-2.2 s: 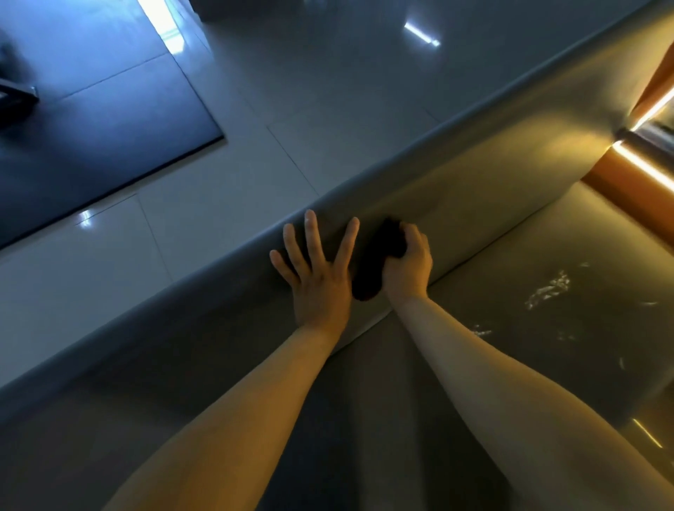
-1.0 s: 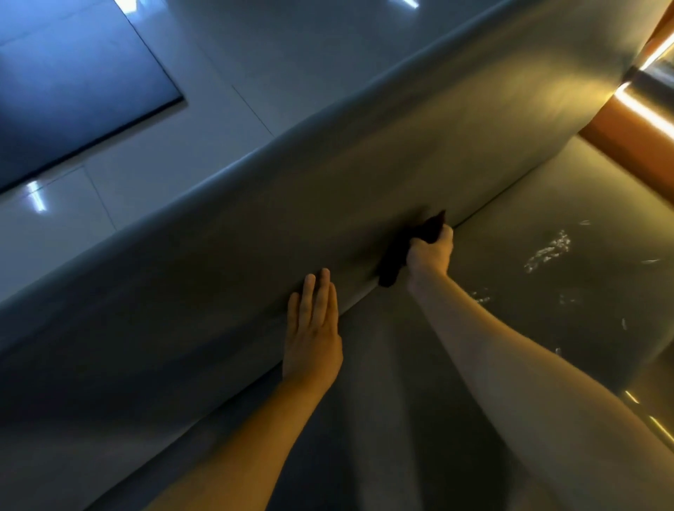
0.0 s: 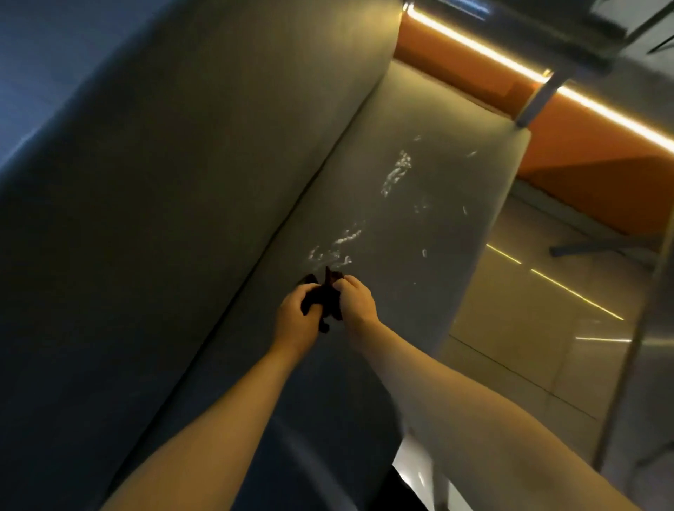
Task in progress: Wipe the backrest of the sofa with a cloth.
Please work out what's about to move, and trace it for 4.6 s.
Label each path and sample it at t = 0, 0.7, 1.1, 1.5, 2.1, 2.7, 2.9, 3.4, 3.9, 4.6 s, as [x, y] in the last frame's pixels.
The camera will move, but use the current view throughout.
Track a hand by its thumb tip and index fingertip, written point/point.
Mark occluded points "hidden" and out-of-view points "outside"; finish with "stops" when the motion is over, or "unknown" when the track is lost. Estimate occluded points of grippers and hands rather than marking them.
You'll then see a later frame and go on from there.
dark brown cloth: [323, 298] [307, 257] [327, 273] [306, 251] [297, 240] [315, 243] [343, 252] [360, 271] [385, 282] [383, 282]
left hand: [315, 305]/[321, 290] [312, 269]/[312, 248] [322, 289]/[331, 279] [313, 272]/[317, 259] [297, 257]/[299, 239] [319, 254]/[319, 236] [348, 266]/[350, 248] [356, 286]/[366, 267] [387, 301]/[393, 281] [381, 305]/[388, 282]
right hand: [336, 289]/[328, 289] [345, 284]/[350, 266] [341, 290]/[347, 266] [340, 290]/[346, 266] [343, 289]/[347, 264] [372, 295]/[375, 275] [374, 296]/[373, 275] [401, 313]/[403, 289] [407, 312]/[406, 289] [395, 311]/[393, 291]

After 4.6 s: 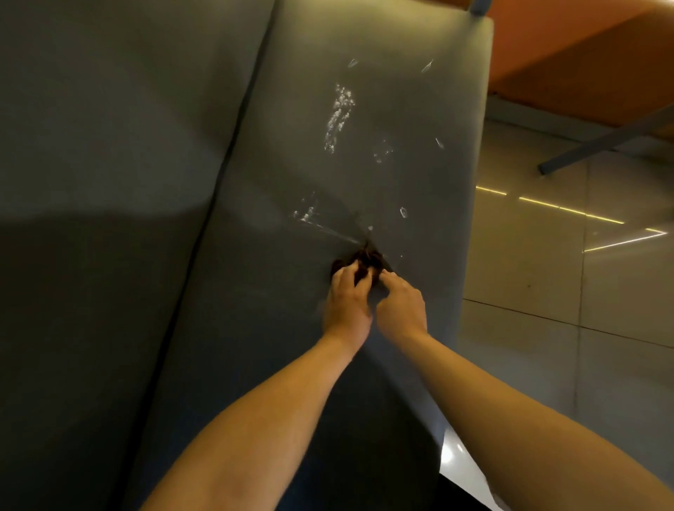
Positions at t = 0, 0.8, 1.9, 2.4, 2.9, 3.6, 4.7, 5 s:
dark brown cloth: [361, 266] [339, 249] [464, 283] [423, 278] [390, 221] [360, 228] [365, 224] [318, 241]
left hand: [367, 297]/[369, 263] [351, 273]/[347, 252] [463, 296]/[470, 283] [420, 276]/[422, 273] [326, 267]/[288, 230] [328, 267]/[289, 229] [332, 269]/[291, 230] [313, 272]/[286, 229]
right hand: [387, 300]/[377, 273] [436, 307]/[430, 275] [472, 298]/[467, 276] [429, 282]/[426, 259] [389, 229]/[392, 205] [355, 238]/[363, 216] [366, 239]/[367, 212] [327, 246]/[320, 223]

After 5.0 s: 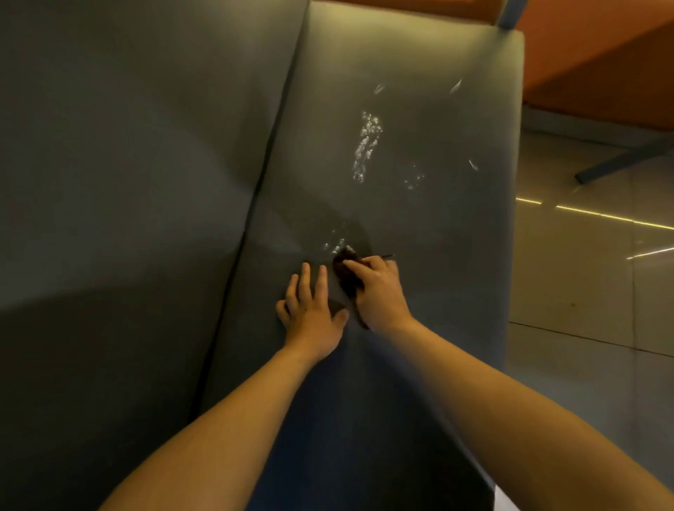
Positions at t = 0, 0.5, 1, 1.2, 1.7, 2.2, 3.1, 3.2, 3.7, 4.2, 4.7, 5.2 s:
dark brown cloth: [351, 274] [319, 274] [328, 254] [308, 274] [302, 285] [302, 213] [270, 296] [279, 310] [353, 330] [406, 221] [431, 168] [477, 188]
left hand: [347, 306]/[318, 263] [324, 305]/[280, 262] [328, 307]/[279, 263] [325, 305]/[279, 264] [317, 307]/[270, 266] [308, 317]/[239, 282] [290, 319]/[238, 284] [293, 326]/[240, 290] [357, 326]/[339, 288] [412, 232]/[405, 200] [441, 181]/[428, 156] [500, 201]/[503, 186]
right hand: [361, 279]/[352, 255] [326, 289]/[315, 261] [332, 269]/[324, 243] [321, 292]/[304, 265] [307, 293]/[288, 267] [313, 232]/[303, 201] [278, 303]/[258, 282] [290, 319]/[271, 299] [365, 320]/[359, 302] [433, 220]/[417, 213] [493, 183]/[489, 179] [507, 199]/[505, 190]

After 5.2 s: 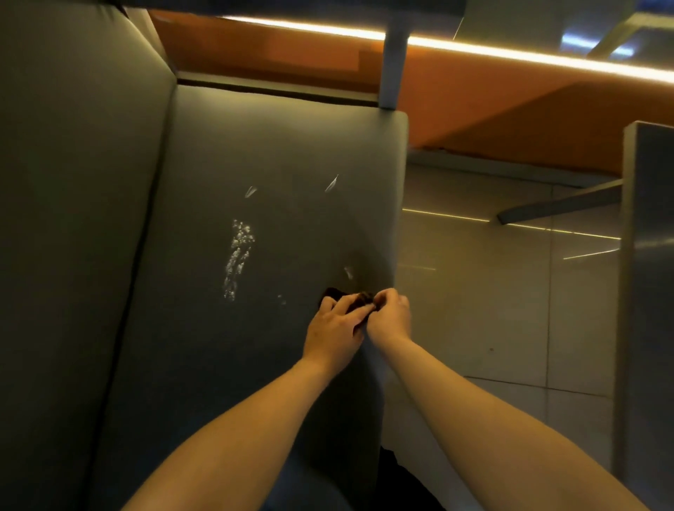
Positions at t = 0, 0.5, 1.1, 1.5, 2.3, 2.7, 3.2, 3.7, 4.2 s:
dark brown cloth: [345, 305] [349, 283] [344, 271] [339, 252] [354, 257] [328, 296] [226, 291] [166, 288] [252, 297]
left hand: [366, 321]/[372, 299] [359, 310]/[368, 286] [352, 292]/[363, 267] [335, 273]/[346, 249] [353, 273]/[361, 252] [331, 324]/[345, 297] [239, 312]/[244, 285] [182, 307]/[183, 280] [271, 321]/[274, 291]
right hand: [379, 309]/[376, 301] [380, 313]/[377, 304] [383, 313]/[379, 307] [380, 313]/[378, 307] [376, 313]/[375, 306] [353, 311]/[350, 306] [285, 318]/[289, 282] [281, 318]/[297, 278] [319, 322]/[311, 284]

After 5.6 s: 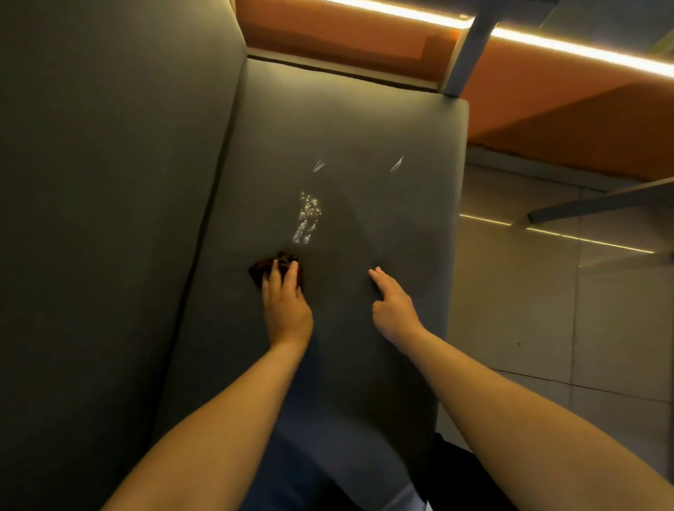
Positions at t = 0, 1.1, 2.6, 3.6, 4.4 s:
dark brown cloth: [276, 272] [488, 312] [356, 287] [269, 242] [267, 239]
left hand: [295, 290]/[293, 265] [501, 323]/[493, 299] [306, 305]/[281, 270] [276, 271]/[249, 231] [286, 276]/[232, 232]
right hand: [380, 305]/[372, 270] [491, 307]/[489, 294] [355, 301]/[349, 276] [267, 258]/[259, 235] [276, 257]/[260, 231]

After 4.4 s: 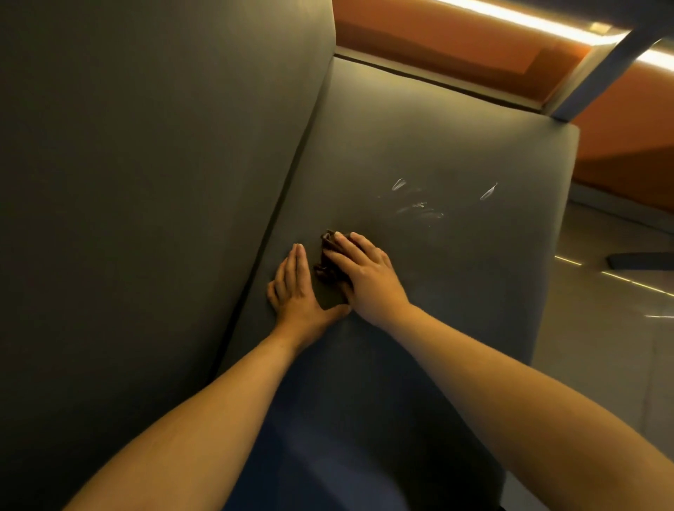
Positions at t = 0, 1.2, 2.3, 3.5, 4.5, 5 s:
dark brown cloth: [334, 259] [311, 288] [425, 207] [393, 189] [401, 191] [414, 168]
left hand: [350, 303]/[297, 247] [332, 307]/[279, 260] [407, 252]/[364, 204] [403, 255]/[359, 205] stops
right hand: [341, 281]/[328, 250] [312, 300]/[300, 280] [428, 221]/[420, 199] [395, 198]/[389, 182] [398, 192]/[403, 187] [414, 167]/[417, 167]

